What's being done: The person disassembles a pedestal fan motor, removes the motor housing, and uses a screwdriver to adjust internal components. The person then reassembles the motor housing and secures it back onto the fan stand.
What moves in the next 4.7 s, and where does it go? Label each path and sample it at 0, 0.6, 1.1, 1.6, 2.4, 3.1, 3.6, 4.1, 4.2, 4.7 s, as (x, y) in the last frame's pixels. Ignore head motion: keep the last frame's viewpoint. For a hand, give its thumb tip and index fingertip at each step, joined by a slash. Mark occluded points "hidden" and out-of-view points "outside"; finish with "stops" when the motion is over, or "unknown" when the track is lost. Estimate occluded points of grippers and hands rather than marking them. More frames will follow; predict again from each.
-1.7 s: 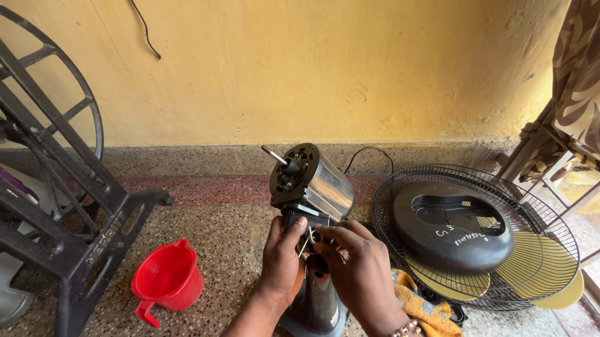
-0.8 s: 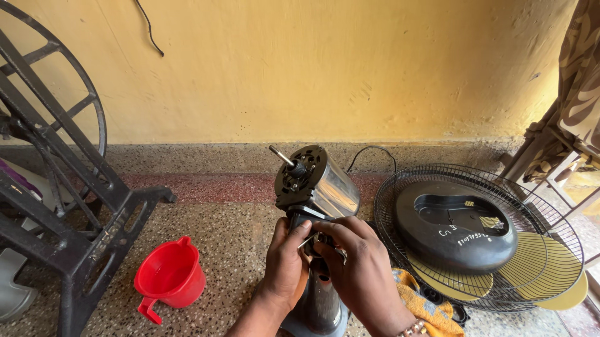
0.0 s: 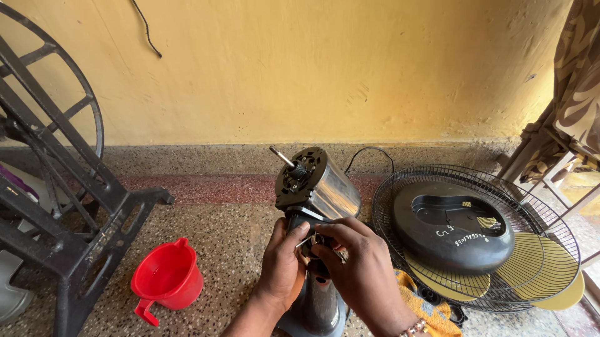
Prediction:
black fan motor head: (318, 187) (320, 189) (319, 190) (318, 190) (320, 191) (313, 189) (310, 195) (305, 190) (300, 190) (305, 190)
right hand: (316, 251)/(317, 229) (314, 251)/(312, 229) (325, 246)/(321, 235) (324, 267)/(317, 237) (327, 264)/(331, 243) (325, 259)/(329, 250) (322, 253)/(330, 255) (330, 249)/(337, 252) (331, 249)/(336, 243) (334, 255)/(334, 253)

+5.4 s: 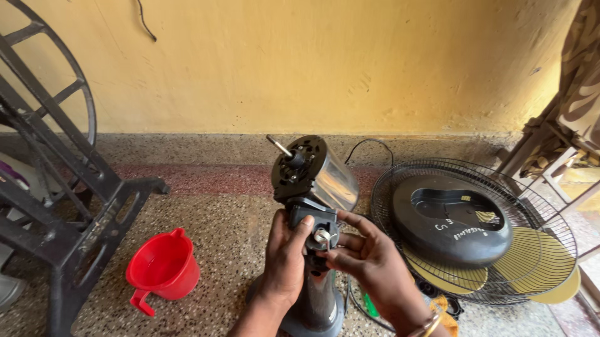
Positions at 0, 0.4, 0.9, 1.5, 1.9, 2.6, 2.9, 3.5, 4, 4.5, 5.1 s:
black fan motor head: (314, 177) (316, 180) (323, 182) (323, 184) (320, 186) (324, 190) (326, 191) (327, 190) (330, 193) (332, 196) (324, 183)
metal torsion spring: (322, 236) (325, 237) (328, 240) (325, 239) (323, 238) (323, 237) (325, 239) (322, 239) (324, 241) (334, 240) (330, 233)
left hand: (308, 219)/(309, 212) (310, 221)/(311, 215) (313, 225)/(313, 216) (313, 224)/(312, 215) (312, 224)/(311, 218) (313, 223)/(311, 220) (313, 224)/(313, 216) (313, 223)/(313, 216) (317, 224)/(314, 217) (325, 224)/(323, 215) (322, 216)/(317, 207)
right hand: (333, 254)/(336, 214) (327, 250)/(336, 209) (330, 250)/(335, 230) (335, 242)/(335, 232) (341, 263)/(337, 243) (342, 256)/(336, 246) (340, 260)/(336, 244) (335, 261)/(333, 243) (331, 265)/(333, 246) (347, 263)/(341, 243) (343, 221)/(333, 234)

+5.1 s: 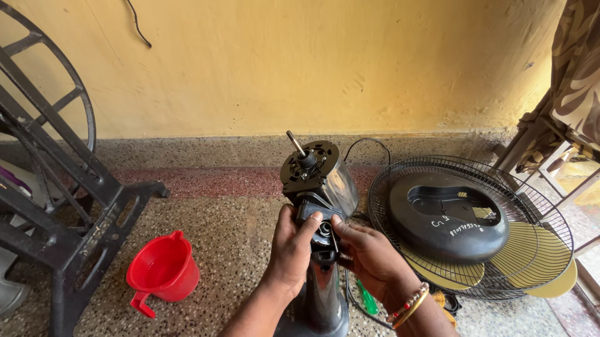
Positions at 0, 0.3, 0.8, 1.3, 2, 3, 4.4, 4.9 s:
black fan motor head: (319, 181) (322, 176) (324, 170) (327, 161) (292, 151) (289, 161) (282, 174) (286, 191)
black fan stand with yellow buttons: (321, 299) (321, 299) (321, 299) (321, 299) (321, 299) (307, 262) (335, 238) (335, 245)
left hand: (317, 214)/(313, 205) (318, 213)/(314, 208) (313, 207)/(311, 207) (302, 198)/(291, 196) (298, 188)/(293, 180) (298, 214)/(291, 188) (293, 222)/(287, 187) (293, 237)/(290, 208)
right hand: (339, 218)/(330, 232) (334, 220)/(328, 230) (330, 217)/(318, 217) (329, 218)/(324, 209) (313, 267)/(327, 196) (290, 258)/(317, 224) (298, 251)/(326, 208) (299, 255)/(322, 221)

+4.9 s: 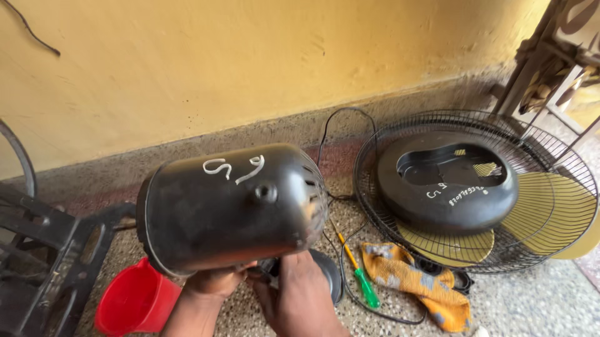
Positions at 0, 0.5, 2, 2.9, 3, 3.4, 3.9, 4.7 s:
black fan motor head: (232, 208) (230, 208) (261, 182) (254, 173) (254, 172) (262, 173) (256, 177) (255, 174)
black fan stand with yellow buttons: (284, 279) (283, 279) (288, 310) (290, 306) (289, 307) (290, 311) (281, 314) (287, 296)
left hand: (248, 264)/(243, 227) (246, 262)/(245, 232) (281, 241)/(276, 215) (275, 241)/(279, 232) (278, 238)/(282, 237) (282, 244)/(286, 234) (269, 273)/(284, 236) (290, 246)/(292, 213)
right hand: (255, 287)/(276, 241) (252, 289)/(276, 236) (269, 286)/(284, 228) (273, 259)/(295, 218) (275, 259)/(295, 218) (274, 256)/(296, 211) (262, 254)/(298, 202) (275, 266)/(277, 233)

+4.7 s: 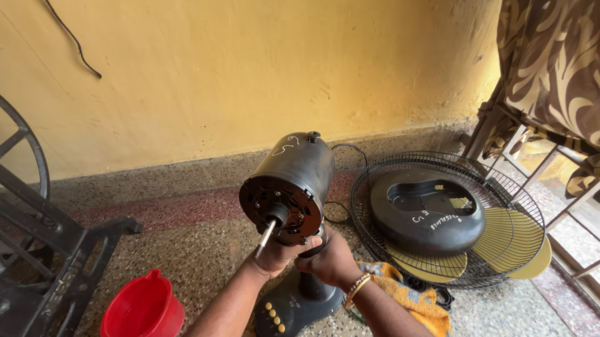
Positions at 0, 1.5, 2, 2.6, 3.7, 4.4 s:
black fan motor head: (289, 184) (255, 177) (269, 185) (278, 187) stops
silver metal bolt: hidden hidden (315, 264) (321, 247) (318, 240) (319, 237)
left hand: (316, 243)/(316, 218) (292, 224)/(291, 205) (304, 233)/(305, 217) (310, 236)/(310, 220) stops
right hand: (299, 263)/(299, 236) outside (327, 278)/(325, 272) (328, 258)/(330, 251) (322, 245)/(322, 244) (322, 240)/(324, 249)

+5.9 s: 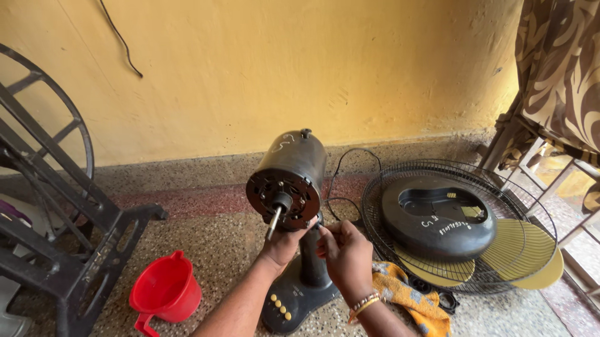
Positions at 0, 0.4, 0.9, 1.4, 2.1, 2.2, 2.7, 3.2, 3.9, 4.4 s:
black fan motor head: (287, 179) (289, 179) (291, 181) (289, 180) (303, 176) (308, 175) (303, 176) (297, 175) (293, 161) (292, 159)
silver metal bolt: (319, 226) (320, 226) (324, 229) (321, 227) (326, 227) (329, 226) (328, 227) (324, 222) (313, 224) (309, 214)
left hand: (312, 220)/(314, 210) (317, 221)/(314, 209) (321, 222)/(323, 220) (320, 223)/(319, 215) (322, 232)/(322, 216) (328, 227)/(325, 215) (323, 221)/(323, 208) (319, 221)/(320, 208) (308, 202)/(312, 193) (314, 199)/(318, 193)
right hand: (321, 229)/(323, 236) (322, 228)/(323, 236) (331, 228)/(327, 234) (322, 230)/(323, 234) (328, 230)/(328, 238) (333, 228)/(331, 235) (336, 220)/(328, 244) (325, 224)/(327, 243) (319, 229)/(323, 230) (315, 222)/(316, 220)

